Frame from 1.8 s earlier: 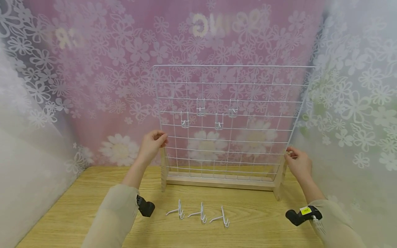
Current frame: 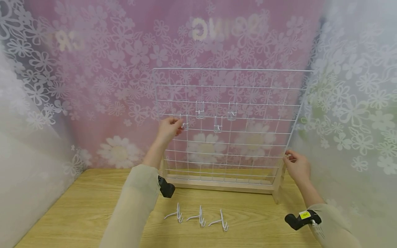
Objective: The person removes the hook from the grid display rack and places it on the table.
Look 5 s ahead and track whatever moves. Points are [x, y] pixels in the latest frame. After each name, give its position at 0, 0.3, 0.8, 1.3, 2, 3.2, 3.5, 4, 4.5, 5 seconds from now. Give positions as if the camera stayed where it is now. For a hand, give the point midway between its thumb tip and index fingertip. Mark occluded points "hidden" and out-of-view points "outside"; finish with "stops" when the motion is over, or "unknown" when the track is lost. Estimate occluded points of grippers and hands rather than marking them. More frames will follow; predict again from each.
white metal hook: [184, 125] [185, 125] [186, 122] [184, 124] [188, 138] [206, 165] [210, 172] [219, 182] [228, 195] [236, 211]
left hand: [188, 122] [189, 123] [190, 123] [187, 125] [191, 140] [207, 167] [212, 174] [221, 185] [229, 198] [235, 214]

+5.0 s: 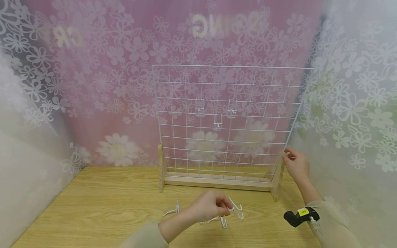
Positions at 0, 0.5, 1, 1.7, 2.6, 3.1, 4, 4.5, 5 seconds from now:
white metal hook: [235, 209] [231, 224] [226, 228] [227, 240] stops
left hand: [235, 211] [231, 226] [225, 231] [226, 241] [229, 243] [228, 243] [223, 220] [221, 199] [216, 174]

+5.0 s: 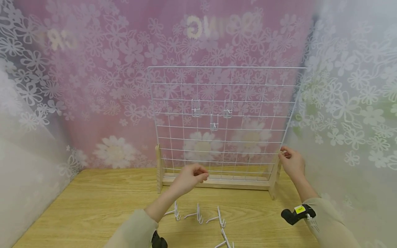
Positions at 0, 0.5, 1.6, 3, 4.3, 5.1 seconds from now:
white metal hook: [214, 124] [214, 124] [214, 124] [215, 123] [213, 151] [211, 181]
left hand: [213, 174] [207, 157] [207, 130] [222, 123] [214, 156] [212, 186]

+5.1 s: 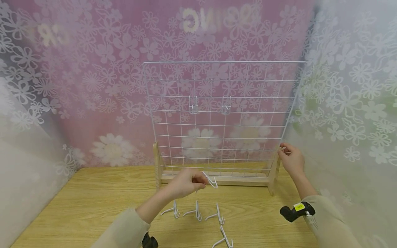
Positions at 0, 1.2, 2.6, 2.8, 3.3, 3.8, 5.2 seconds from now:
white metal hook: [210, 180] [203, 221] [202, 233] stops
left hand: [211, 186] [201, 225] [201, 235] [200, 234] [200, 212] [194, 175] [186, 124]

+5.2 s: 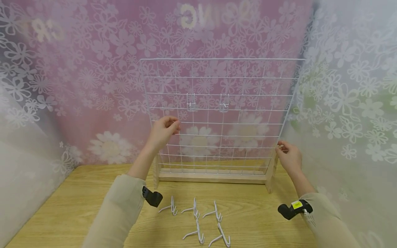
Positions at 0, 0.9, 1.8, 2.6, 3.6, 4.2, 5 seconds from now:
white metal hook: [192, 104] [192, 104] [191, 104] [187, 104] [184, 123] [185, 138] [184, 160]
left hand: [184, 122] [192, 104] [197, 103] [191, 105] [186, 128] [187, 142] [185, 163]

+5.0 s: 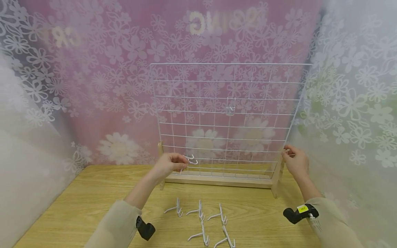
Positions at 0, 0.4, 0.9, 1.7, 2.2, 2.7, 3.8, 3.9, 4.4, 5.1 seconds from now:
white metal hook: [190, 161] [188, 170] [187, 182] [179, 196] [176, 210] [172, 219] [172, 226] stops
left hand: [191, 164] [190, 173] [188, 186] [179, 199] [175, 212] [170, 221] [171, 227] [171, 227] [172, 228] [177, 209]

